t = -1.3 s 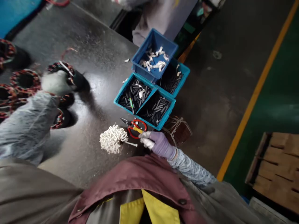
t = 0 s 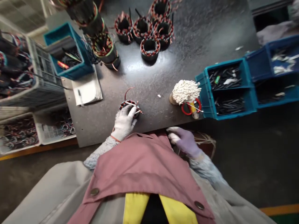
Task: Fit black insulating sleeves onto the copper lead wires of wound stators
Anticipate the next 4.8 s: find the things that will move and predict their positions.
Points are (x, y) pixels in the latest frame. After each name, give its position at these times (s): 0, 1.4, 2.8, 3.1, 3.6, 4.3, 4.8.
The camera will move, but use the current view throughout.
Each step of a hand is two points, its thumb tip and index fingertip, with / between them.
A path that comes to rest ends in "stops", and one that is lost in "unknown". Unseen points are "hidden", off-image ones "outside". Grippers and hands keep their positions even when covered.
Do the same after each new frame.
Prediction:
left hand: (136, 118)/(137, 106) (131, 105)/(134, 98) (132, 107)/(136, 100) (140, 117)/(141, 110) (140, 117)/(142, 110) (135, 114)/(137, 109) (132, 103)/(132, 102)
right hand: (171, 135)/(168, 130) (143, 110)/(144, 108) unknown

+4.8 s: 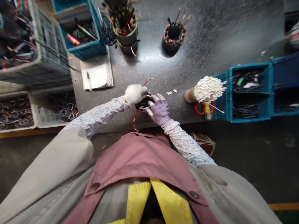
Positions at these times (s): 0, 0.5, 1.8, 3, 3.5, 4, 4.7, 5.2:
wound stator with white-sleeved leads: (143, 102) (143, 104) (144, 104) (145, 103) (142, 104) (143, 103) (135, 104) (135, 104)
black insulating sleeve: hidden hidden hidden (159, 105) (144, 106) hidden hidden hidden
left hand: (145, 96)/(144, 95) (144, 99)/(141, 100) (143, 110)/(143, 113) (141, 116)/(144, 104) (144, 113)/(140, 114) (141, 101)/(141, 100) (264, 117)/(221, 127) (232, 111)/(208, 113)
right hand: (147, 109)/(148, 102) (145, 113)/(146, 105) (146, 96)/(145, 94) (158, 108)/(155, 105) (146, 110)/(143, 108) (153, 86)/(144, 92) (217, 123)/(214, 123) outside

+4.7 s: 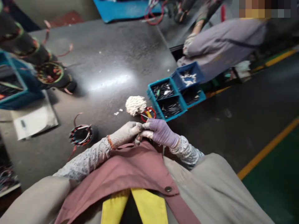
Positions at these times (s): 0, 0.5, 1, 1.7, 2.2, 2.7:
bunch of black sleeves: hidden hidden (157, 95) (106, 148) hidden hidden
left hand: (147, 125)/(144, 135) (139, 124)/(136, 127) unknown
right hand: (138, 134)/(140, 133) (196, 74)/(193, 75) (161, 96)/(158, 97) (91, 151)/(103, 147) (80, 134)/(86, 133) (84, 135)/(90, 133)

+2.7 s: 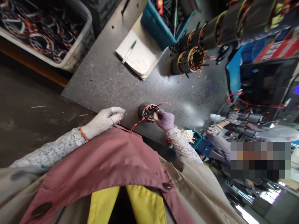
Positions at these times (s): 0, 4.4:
left hand: (124, 115)/(125, 112) (80, 51)/(86, 55)
right hand: (155, 113)/(157, 116) (94, 77)/(98, 67)

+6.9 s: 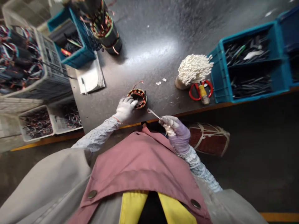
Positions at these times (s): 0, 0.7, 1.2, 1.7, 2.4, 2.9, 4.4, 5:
thin white sleeve: (155, 114) (142, 116) (144, 115) (143, 112) (144, 111) (145, 110) (144, 102) (155, 114)
left hand: (134, 111)/(137, 102) (136, 107)/(142, 101) (138, 108)/(143, 97) (139, 108)/(142, 95) (142, 105)/(144, 100) (143, 106)/(146, 106) (144, 107)/(149, 103) (139, 107)/(145, 106)
right hand: (164, 124)/(160, 120) (143, 133)/(140, 131) (145, 127)/(143, 127) (147, 113)/(147, 112) (144, 113)/(141, 111) (144, 112)/(141, 111) (151, 91)/(148, 98) (196, 83)/(194, 85)

